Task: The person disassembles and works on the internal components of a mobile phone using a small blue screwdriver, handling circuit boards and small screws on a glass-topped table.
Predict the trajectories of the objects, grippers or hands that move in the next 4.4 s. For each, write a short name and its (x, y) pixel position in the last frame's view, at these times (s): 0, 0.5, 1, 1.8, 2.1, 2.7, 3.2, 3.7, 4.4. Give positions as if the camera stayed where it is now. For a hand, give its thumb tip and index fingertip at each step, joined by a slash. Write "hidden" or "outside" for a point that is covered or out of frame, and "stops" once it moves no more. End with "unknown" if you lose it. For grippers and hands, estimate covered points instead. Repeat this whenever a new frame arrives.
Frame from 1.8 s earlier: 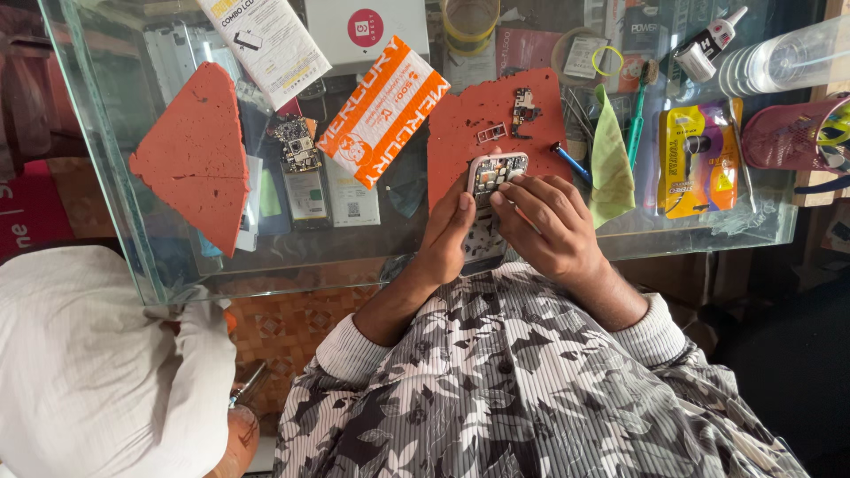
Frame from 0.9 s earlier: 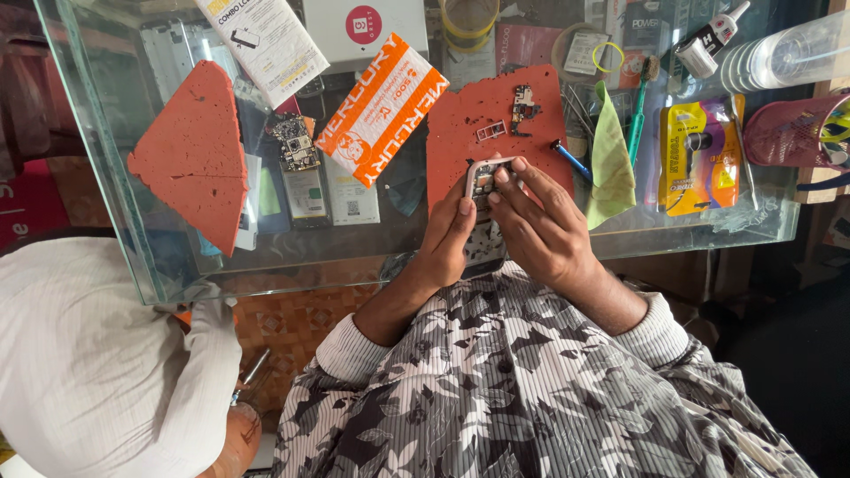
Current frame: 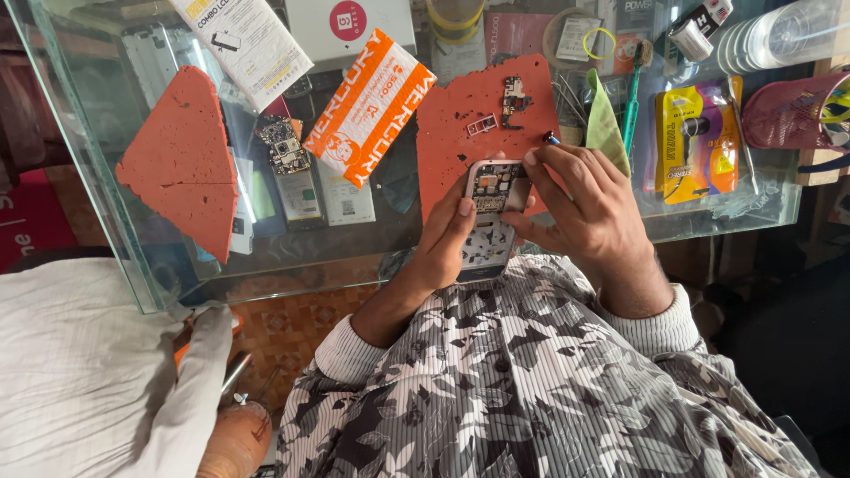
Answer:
opened phone frame: (489, 219) (486, 217) (485, 215) (480, 205) (474, 196) (480, 198) (500, 211) (502, 212) (572, 230)
phone motherboard: (497, 187) (491, 184) (490, 182) (513, 173) (551, 158) (550, 186) (512, 181) (515, 182) (632, 209)
left hand: (467, 199)/(499, 161) (465, 199)/(490, 166) (462, 195)/(485, 161) (447, 180)/(479, 159) (442, 172)/(481, 152) (444, 175)/(490, 156) (469, 187)/(503, 156) (479, 184)/(511, 164) (570, 191)/(592, 192)
right hand: (507, 217)/(532, 158) (504, 214)/(521, 169) (495, 211)/(512, 190) (523, 191)/(550, 147) (543, 183)/(549, 188) (550, 196)/(552, 207) (511, 206)/(507, 188) (508, 214)/(518, 179) (605, 240)/(636, 207)

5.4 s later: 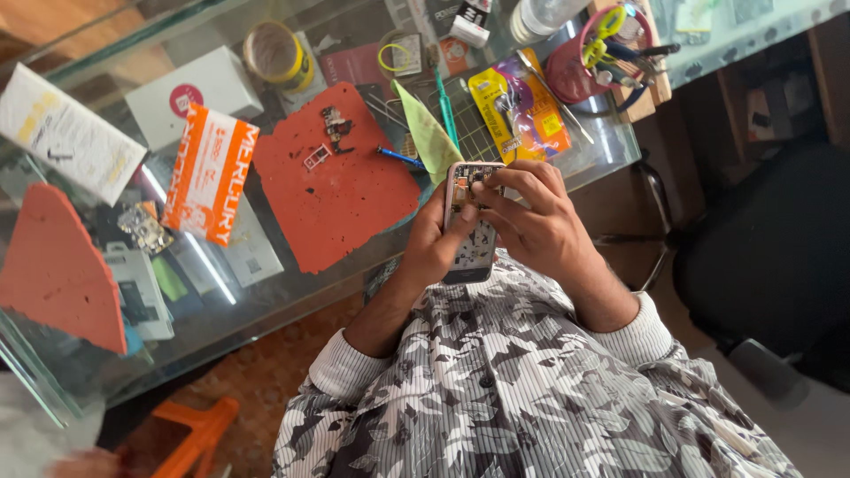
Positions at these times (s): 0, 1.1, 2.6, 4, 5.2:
opened phone frame: (471, 223) (476, 198) (677, 133) (600, 166) (475, 216)
phone motherboard: (475, 190) (486, 174) (693, 113) (616, 149) (474, 178)
left hand: (469, 208)/(477, 178) (469, 191)/(483, 172) (689, 112)/(692, 113) (605, 151)/(626, 120) (463, 217)/(458, 166)
right hand: (487, 221)/(476, 190) (493, 186)/(506, 181) outside outside (483, 203)/(492, 137)

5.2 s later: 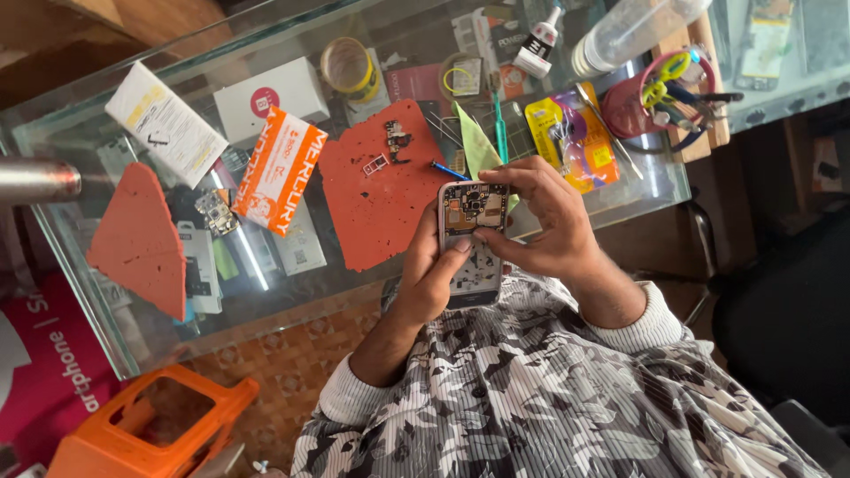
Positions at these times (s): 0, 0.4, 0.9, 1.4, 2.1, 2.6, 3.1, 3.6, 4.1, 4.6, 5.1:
opened phone frame: (473, 244) (449, 248) (396, 231) (393, 223) (385, 228) (383, 225) (385, 223) (385, 222) (378, 216) (357, 217) (362, 202)
phone motherboard: (474, 208) (449, 212) (399, 200) (399, 192) (397, 198) (396, 201) (400, 200) (398, 197) (383, 196) (379, 205) (390, 191)
small blue screwdriver: (450, 171) (450, 171) (450, 171) (450, 171) (450, 171) (450, 171) (450, 171) (450, 171) (450, 171) (433, 149) (432, 132)
left hand: (463, 244)/(461, 195) (432, 248)/(431, 202) (374, 226)/(380, 188) (371, 219)/(372, 176) (340, 227)/(361, 172) (351, 253)/(351, 172) (362, 253)/(351, 170) (366, 245)/(354, 169) (357, 232)/(362, 181) (348, 210)/(354, 180) (362, 194)/(345, 165)
right hand: (480, 233)/(489, 173) (450, 246)/(439, 179) (394, 225)/(387, 192) (391, 210)/(392, 181) (392, 217)/(391, 177) (371, 237)/(382, 166) (374, 232)/(388, 168) (371, 227)/(387, 168) (364, 225)/(376, 187) (434, 157)/(431, 143) (424, 134)/(439, 114)

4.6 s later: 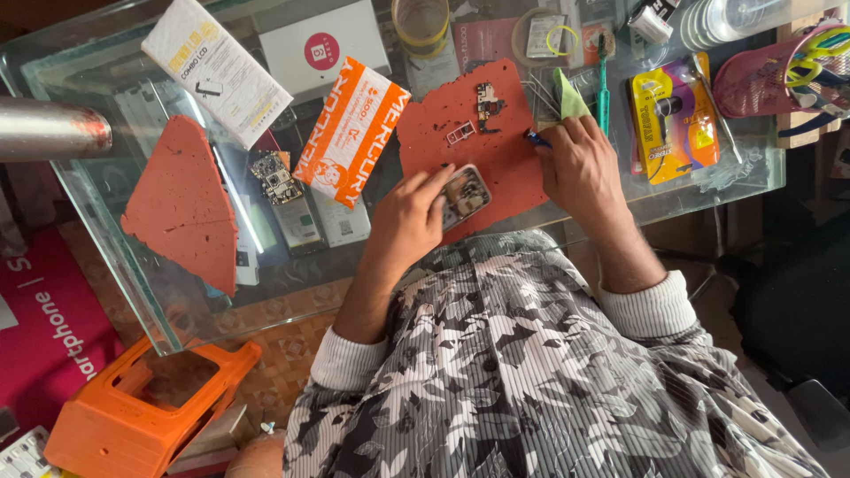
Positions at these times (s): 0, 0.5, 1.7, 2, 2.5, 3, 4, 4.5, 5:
opened phone frame: (445, 206) (454, 191) stops
phone motherboard: (465, 194) (481, 180) stops
small blue screwdriver: (537, 138) (546, 121) (504, 125) (498, 125) (499, 125) (544, 129) (598, 148) (593, 149) (573, 185)
left hand: (440, 199)/(450, 167) (457, 182)/(445, 150) (468, 228)/(446, 172) (469, 229)/(446, 171) (473, 232)/(444, 175) (443, 147)/(450, 141) (446, 131)/(446, 133) (446, 131)/(448, 127) (469, 184)/(447, 160)
right hand: (541, 149)/(543, 133) (538, 122)/(571, 103) (495, 136)/(529, 117) (491, 135)/(523, 117) (490, 134)/(522, 115) (532, 138)/(577, 120) (580, 150)/(639, 139) (575, 154)/(633, 145) (551, 187)/(615, 177)

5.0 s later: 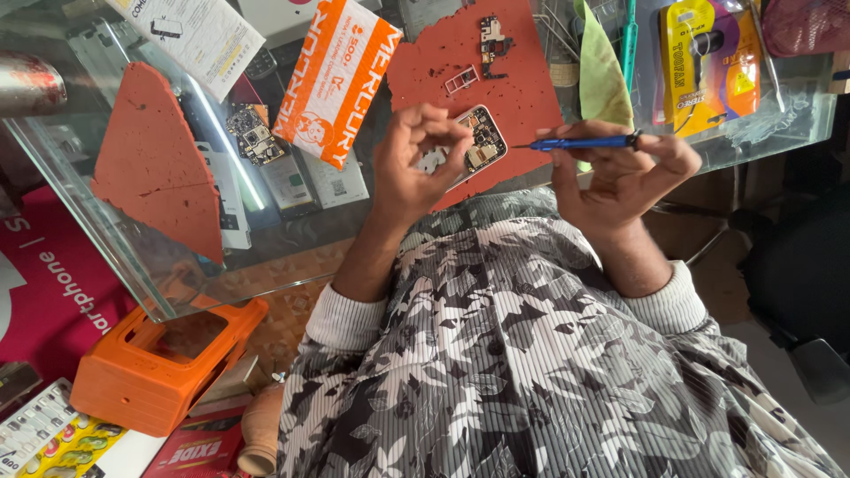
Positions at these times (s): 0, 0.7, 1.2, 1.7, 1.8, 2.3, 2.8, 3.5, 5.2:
small blue screwdriver: (584, 142) (539, 169) (521, 172) (517, 157) stops
left hand: (466, 143)/(441, 114) (484, 171)/(451, 146) (483, 168)/(457, 149) (481, 161)/(478, 137) (477, 163)/(477, 136) (480, 167)/(478, 137) (485, 185)/(458, 144) (476, 176)/(485, 151) (492, 62)/(493, 8)
right hand: (560, 146)/(637, 135) (518, 170)/(577, 160) (508, 173)/(547, 173) (517, 162)/(533, 155) (518, 161)/(535, 153) (520, 162)/(534, 154) (515, 163)/(531, 153) (512, 165)/(527, 155) (502, 163)/(528, 154)

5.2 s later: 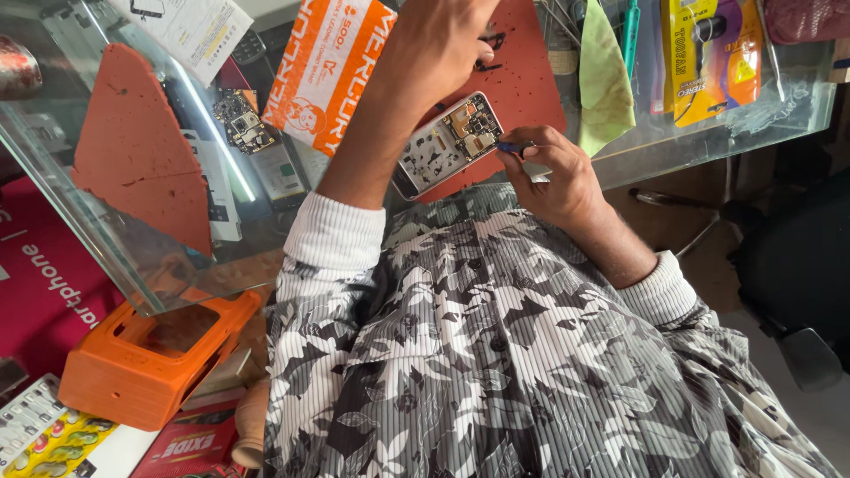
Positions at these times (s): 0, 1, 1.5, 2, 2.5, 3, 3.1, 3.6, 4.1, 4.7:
small blue screwdriver: (513, 147) (523, 140) (523, 145) (515, 144) (525, 143) (517, 146) (517, 146) (513, 146) (513, 139) (586, 43)
small narrow black circuit board: (490, 46) (454, 90) (454, 102) (456, 102) (455, 108) (454, 109) (454, 109) (451, 105) (436, 95) (433, 108)
left hand: (493, 49)/outside (435, 89)/(441, 85) (439, 110)/(445, 107) (441, 112)/(446, 109) (439, 119)/(446, 114) (439, 120)/(446, 117) (441, 122)/(446, 117) (437, 118)/(442, 113) (417, 109)/(415, 104) (409, 116)/(410, 109)
right hand: (503, 154)/(530, 146) (520, 149)/(551, 135) (508, 150)/(545, 137) (504, 154)/(538, 142) (497, 138)/(552, 134) (498, 142)/(543, 142) (494, 150)/(539, 144) (501, 144)/(528, 147) (508, 142)/(538, 130) (573, 83)/(577, 57)

